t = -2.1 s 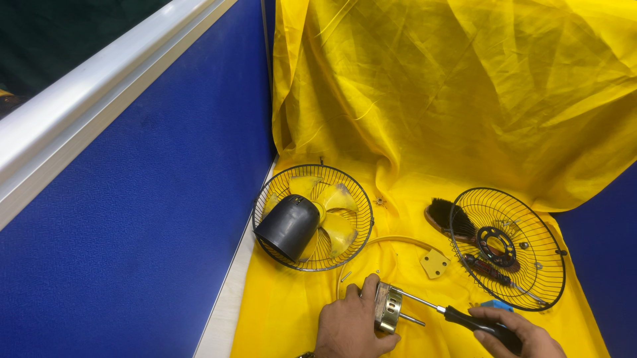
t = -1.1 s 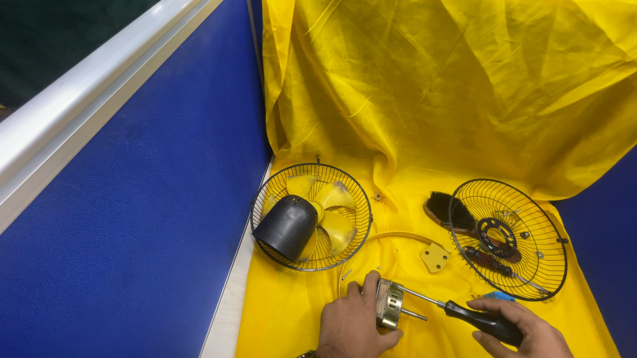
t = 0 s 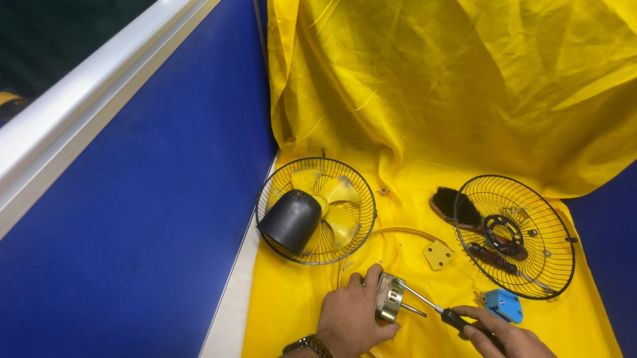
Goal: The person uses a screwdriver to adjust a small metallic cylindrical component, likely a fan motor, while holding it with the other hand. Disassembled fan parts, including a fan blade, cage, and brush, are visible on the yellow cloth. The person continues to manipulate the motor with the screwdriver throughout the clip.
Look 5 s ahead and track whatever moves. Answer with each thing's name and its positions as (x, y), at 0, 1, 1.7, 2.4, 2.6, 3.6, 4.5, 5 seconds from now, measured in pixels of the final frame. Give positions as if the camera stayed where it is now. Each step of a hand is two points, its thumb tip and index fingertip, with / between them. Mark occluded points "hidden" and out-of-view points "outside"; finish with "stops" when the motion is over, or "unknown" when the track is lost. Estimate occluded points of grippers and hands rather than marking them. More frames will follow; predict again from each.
black-handled screwdriver: (452, 318) (455, 296) (456, 299) (458, 308) (455, 313) (442, 316) stops
left hand: (396, 330)/(375, 268) (401, 332)/(377, 272) (398, 334)/(374, 273) (385, 328)/(370, 266) (382, 329)/(369, 267) (389, 334)/(369, 269) (378, 317)/(372, 266) (387, 328)/(369, 270)
right hand: (462, 332)/(456, 304) (475, 312)/(472, 289) (475, 314)/(474, 290) (473, 320)/(473, 302) (470, 329)/(474, 308) (468, 310)/(462, 310) (465, 320)/(467, 308) (481, 304)/(470, 308)

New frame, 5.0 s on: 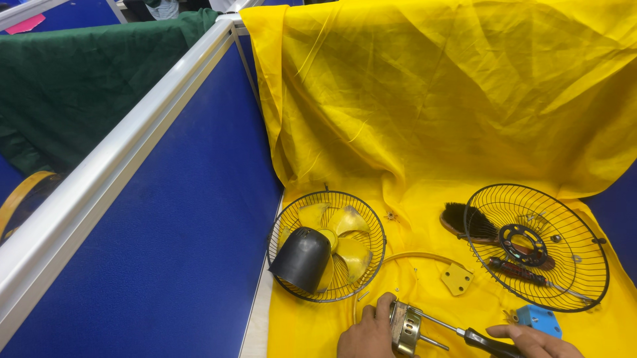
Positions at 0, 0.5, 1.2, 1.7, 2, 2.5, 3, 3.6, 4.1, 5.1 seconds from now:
left hand: (409, 357)/(386, 297) (395, 342)/(385, 294) (402, 352)/(384, 295) outside/(385, 294) outside/(385, 294) outside/(384, 293) outside/(385, 293) (385, 330)/(385, 296) (383, 325)/(383, 296) (393, 344)/(383, 289)
right hand: (512, 326)/(501, 331) (501, 335)/(501, 329) (503, 329)/(500, 326) (497, 344)/(499, 328) (504, 353)/(501, 327) (500, 339)/(495, 329) (509, 327)/(498, 323) (506, 323)/(503, 322) (507, 321)/(504, 317) (503, 317)/(505, 312)

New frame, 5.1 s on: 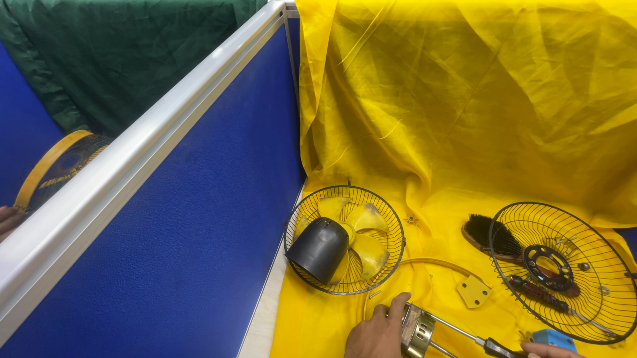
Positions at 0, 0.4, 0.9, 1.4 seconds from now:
black-handled screwdriver: (494, 347) (496, 349) (495, 349) (525, 316)
left hand: (406, 347)/(401, 290) (400, 341)/(404, 299) (399, 333)/(397, 292) (413, 354)/(401, 300)
right hand: (521, 340)/(523, 335) (519, 340)/(523, 334) (518, 339)/(526, 332) (514, 325)/(528, 322)

